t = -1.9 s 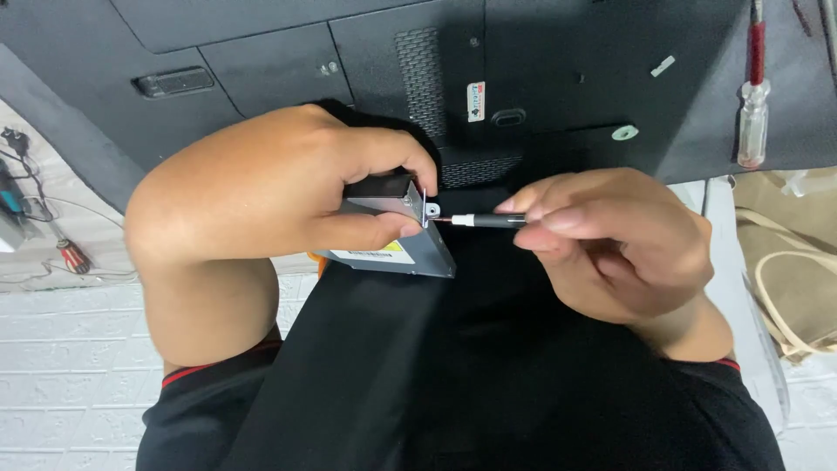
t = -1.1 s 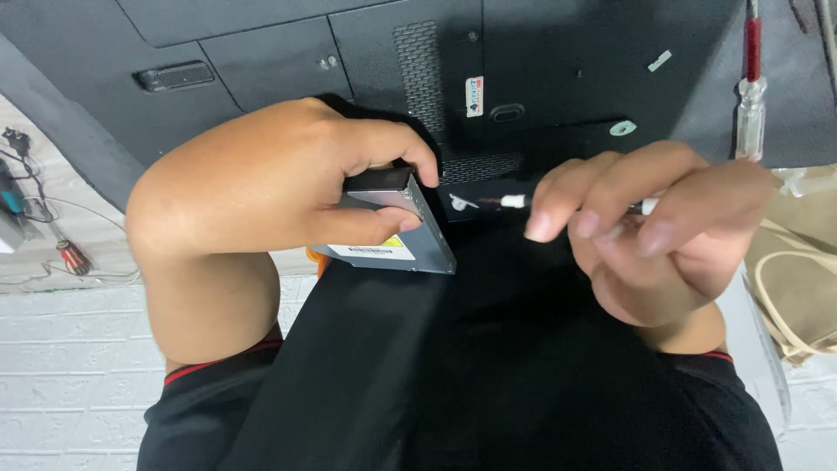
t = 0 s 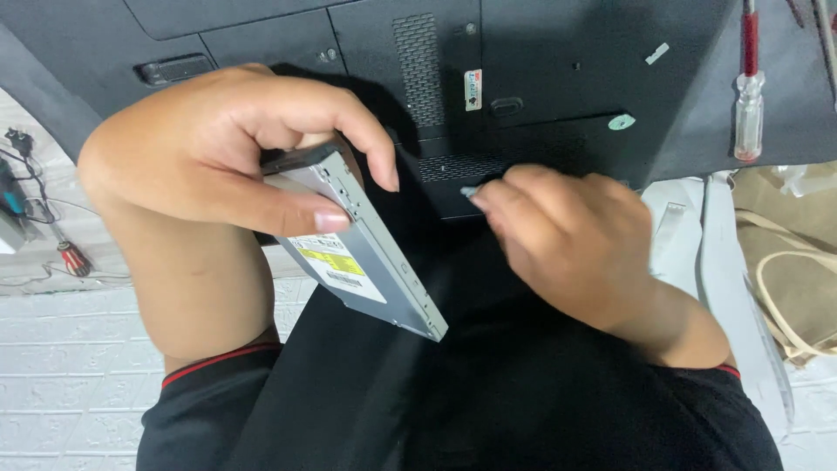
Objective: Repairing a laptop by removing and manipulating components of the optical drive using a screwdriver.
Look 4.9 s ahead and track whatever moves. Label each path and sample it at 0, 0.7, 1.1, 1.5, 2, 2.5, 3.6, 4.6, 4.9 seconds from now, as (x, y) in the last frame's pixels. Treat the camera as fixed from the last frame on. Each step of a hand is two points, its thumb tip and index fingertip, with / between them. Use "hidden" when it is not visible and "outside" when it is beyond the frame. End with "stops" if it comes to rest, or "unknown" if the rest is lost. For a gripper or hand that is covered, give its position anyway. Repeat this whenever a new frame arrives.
silver optical drive: (360, 249) (357, 249) (359, 244) (363, 246) (331, 214) (364, 231) (473, 358) (476, 333) (472, 341)
precision screwdriver with blue cap: hidden (610, 160) (630, 170) (623, 217) (614, 278) (603, 348) (651, 407) outside outside
small metal bracket: (469, 192) (534, 139) (534, 139) (534, 139) (523, 151) (526, 363) (578, 399) (524, 423) (490, 425)
left hand: (345, 220)/(389, 178) (344, 217)/(381, 181) (350, 211)/(384, 183) (353, 213)/(385, 182) (270, 148)/(301, 108) (225, 260)/(218, 193) (440, 416)/(442, 402) (425, 409)/(431, 419) (439, 435)/(447, 430)
right hand: (489, 202)/(481, 192) (451, 156)/(449, 171) (466, 159)/(472, 160) (552, 106)/(561, 93) (550, 133)/(552, 149) (553, 355)/(537, 329) (599, 382)/(598, 374) (548, 430)/(579, 442) (521, 443)/(539, 450)

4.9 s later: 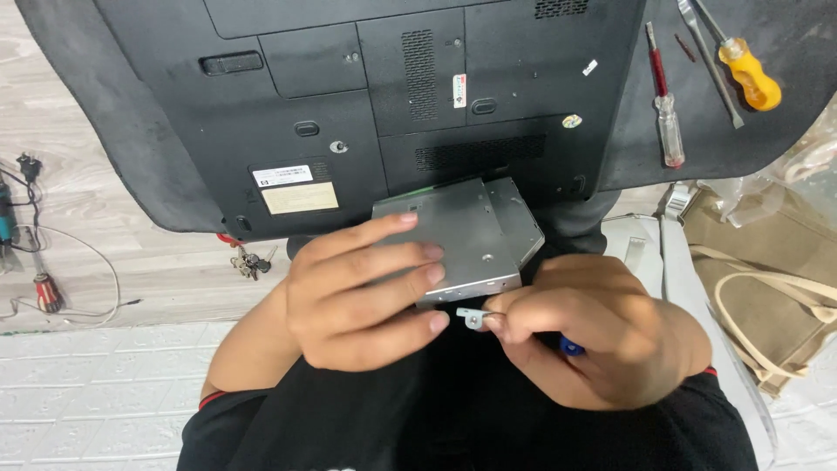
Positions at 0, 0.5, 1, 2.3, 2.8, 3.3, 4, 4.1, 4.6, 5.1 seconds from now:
precision screwdriver with blue cap: (570, 345) (553, 373) hidden hidden hidden hidden hidden hidden hidden hidden
small metal bracket: (472, 317) (469, 328) (462, 314) (454, 296) (454, 298) (452, 295) (450, 296) (450, 297) (452, 296) (456, 293)
left hand: (429, 321)/(436, 318) (440, 327)/(445, 325) (437, 311)/(442, 313) (423, 303)/(429, 299) (425, 299)/(432, 301) stops
right hand: (499, 333)/(513, 333) (496, 335)/(496, 341) (493, 330)/(481, 314) (485, 322)/(478, 298) (482, 325)/(476, 299) (479, 322)/(479, 297) (476, 318)/(475, 296) (479, 321)/(474, 296) (479, 318)/(474, 296) (480, 326)/(493, 300)

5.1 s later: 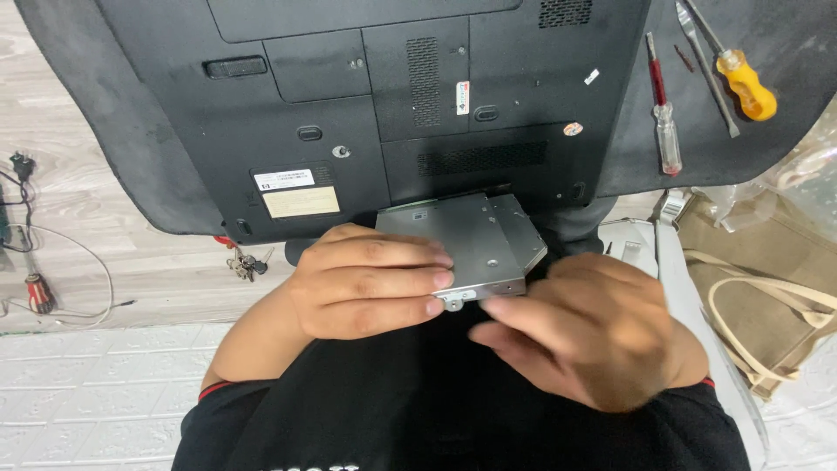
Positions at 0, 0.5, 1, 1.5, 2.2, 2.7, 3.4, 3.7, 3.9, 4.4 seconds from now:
silver optical drive: (458, 245) (376, 184) (383, 154) (383, 152) (360, 153) (362, 157) (389, 184) (384, 182) stops
precision screwdriver with blue cap: hidden (737, 244) (584, 134) (581, 132) (481, 283) (477, 282) (521, 281) (497, 312) hidden hidden
small metal bracket: (455, 300) (334, 252) (335, 214) (339, 219) (348, 220) (352, 217) (379, 232) (379, 240) stops
left hand: (425, 308)/(435, 306) (343, 247)/(309, 258) (352, 209)/(310, 218) (348, 215)/(314, 223) (334, 227)/(329, 225) (346, 230)/(333, 222) (377, 245)/(357, 238) (374, 252)/(362, 245) (374, 258)/(358, 251) (366, 244)/(360, 224)
right hand: (478, 331)/(491, 306) (778, 260)/(754, 237) (610, 144)/(615, 138) (539, 118)/(546, 103) (383, 215)/(375, 207) (376, 218)/(364, 202) (409, 238)/(405, 229) (412, 245)/(397, 231) (417, 241)/(402, 238) (417, 244)/(406, 236)

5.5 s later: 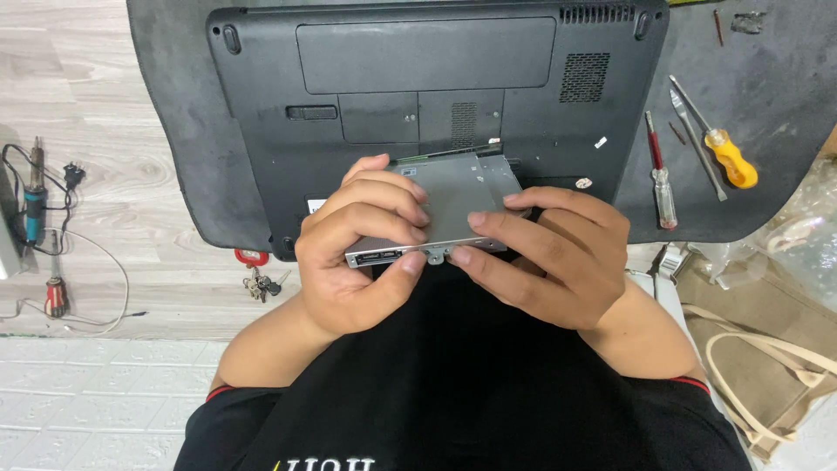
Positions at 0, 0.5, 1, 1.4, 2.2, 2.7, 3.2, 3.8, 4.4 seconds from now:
silver optical drive: (442, 203) (441, 200) (440, 199) (440, 199) (440, 161) (421, 152) (425, 145) stops
precision screwdriver with blue cap: hidden hidden hidden (533, 305) (571, 196) (563, 192) (567, 202) (552, 242) (595, 247)
small metal bracket: (435, 254) (432, 251) (433, 253) (433, 252) (417, 181) (406, 94) (426, 142) (446, 152) (446, 152)
left hand: (419, 249)/(413, 244) (416, 251)/(404, 243) (417, 246)/(411, 239) (417, 243)/(411, 239) (399, 171)/(399, 171) (389, 86)/(394, 92) (419, 145)/(423, 155) (518, 260)/(518, 237) (483, 230)/(494, 234)
right hand: (470, 265)/(456, 253) (462, 251)/(454, 246) (463, 254)/(454, 250) (465, 257)/(455, 244) (541, 155)/(541, 160) (566, 161)/(547, 173) (544, 162)/(540, 178) (523, 249)/(512, 252) (696, 218)/(588, 240)

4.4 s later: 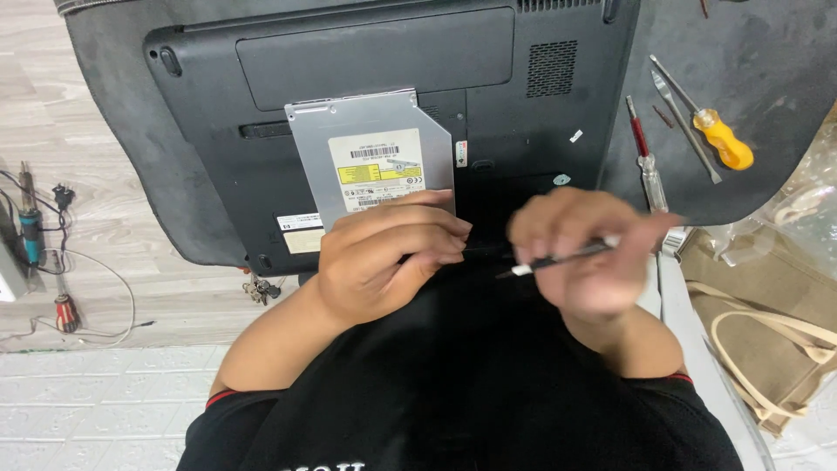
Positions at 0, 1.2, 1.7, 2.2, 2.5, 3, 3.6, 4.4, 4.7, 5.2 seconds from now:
silver optical drive: (374, 157) (374, 157) (374, 157) (374, 157) (374, 157) (374, 157) (374, 157) (374, 157) (374, 157) (409, 176)
precision screwdriver with blue cap: (565, 256) (530, 325) (594, 312) (598, 315) (592, 315) (567, 279) (554, 250) (579, 203) (573, 198) (526, 214)
tiny screw: hidden hidden (467, 277) (492, 304) (493, 303) (479, 272) (477, 260) (526, 222) (528, 220) (486, 236)
left hand: (439, 250)/(456, 250) (461, 262)/(444, 231) (463, 282)/(458, 257) (480, 311)/(487, 290) (485, 306)/(492, 288) (470, 278)/(478, 248) (458, 246)/(454, 213) (399, 153)/(390, 165) (378, 147)/(373, 154) (389, 145)/(385, 148)
right hand: (672, 221)/(558, 249) (482, 259)/(472, 249) (689, 362)/(567, 335) (721, 351)/(615, 335) (699, 360)/(600, 333) (658, 297)/(567, 305) (643, 224)/(582, 267) (647, 158)/(611, 199) (625, 142)/(602, 184) (595, 153)/(574, 191)

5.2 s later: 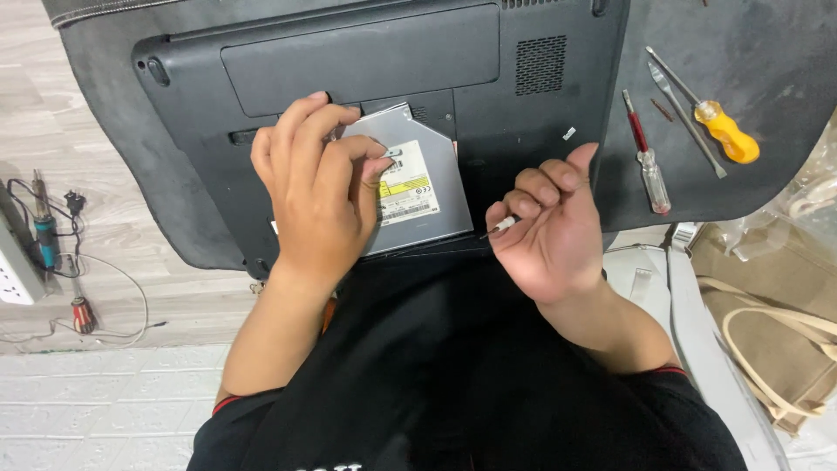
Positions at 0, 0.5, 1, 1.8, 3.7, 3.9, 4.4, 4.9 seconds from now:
silver optical drive: (396, 181) (387, 177) (387, 177) (379, 185) (200, 204) (219, 206) (229, 225) (227, 223)
precision screwdriver with blue cap: (521, 215) (555, 204) (605, 225) (609, 234) (608, 205) (595, 217) (558, 204) (604, 221)
small metal bracket: (392, 154) (367, 158) (247, 234) (302, 241) hidden (115, 275) (110, 308) hidden
tiny screw: (481, 237) (514, 222) (568, 242) (571, 252) (539, 225) hidden hidden hidden
left hand: (373, 151)/(371, 153) (352, 152)/(354, 148) (239, 230)/(258, 237) (379, 268)/(307, 232) (243, 272)/(101, 242) (247, 283)/(109, 222) (254, 323)/(130, 310) (265, 252)/(187, 262)
right hand: (591, 150)/(569, 190) (634, 145)/(611, 182) (710, 159)/(670, 201) (711, 170)/(670, 211) (701, 170)/(645, 205) (686, 247)/(608, 224) (582, 231)/(549, 214) (591, 240)/(604, 226)

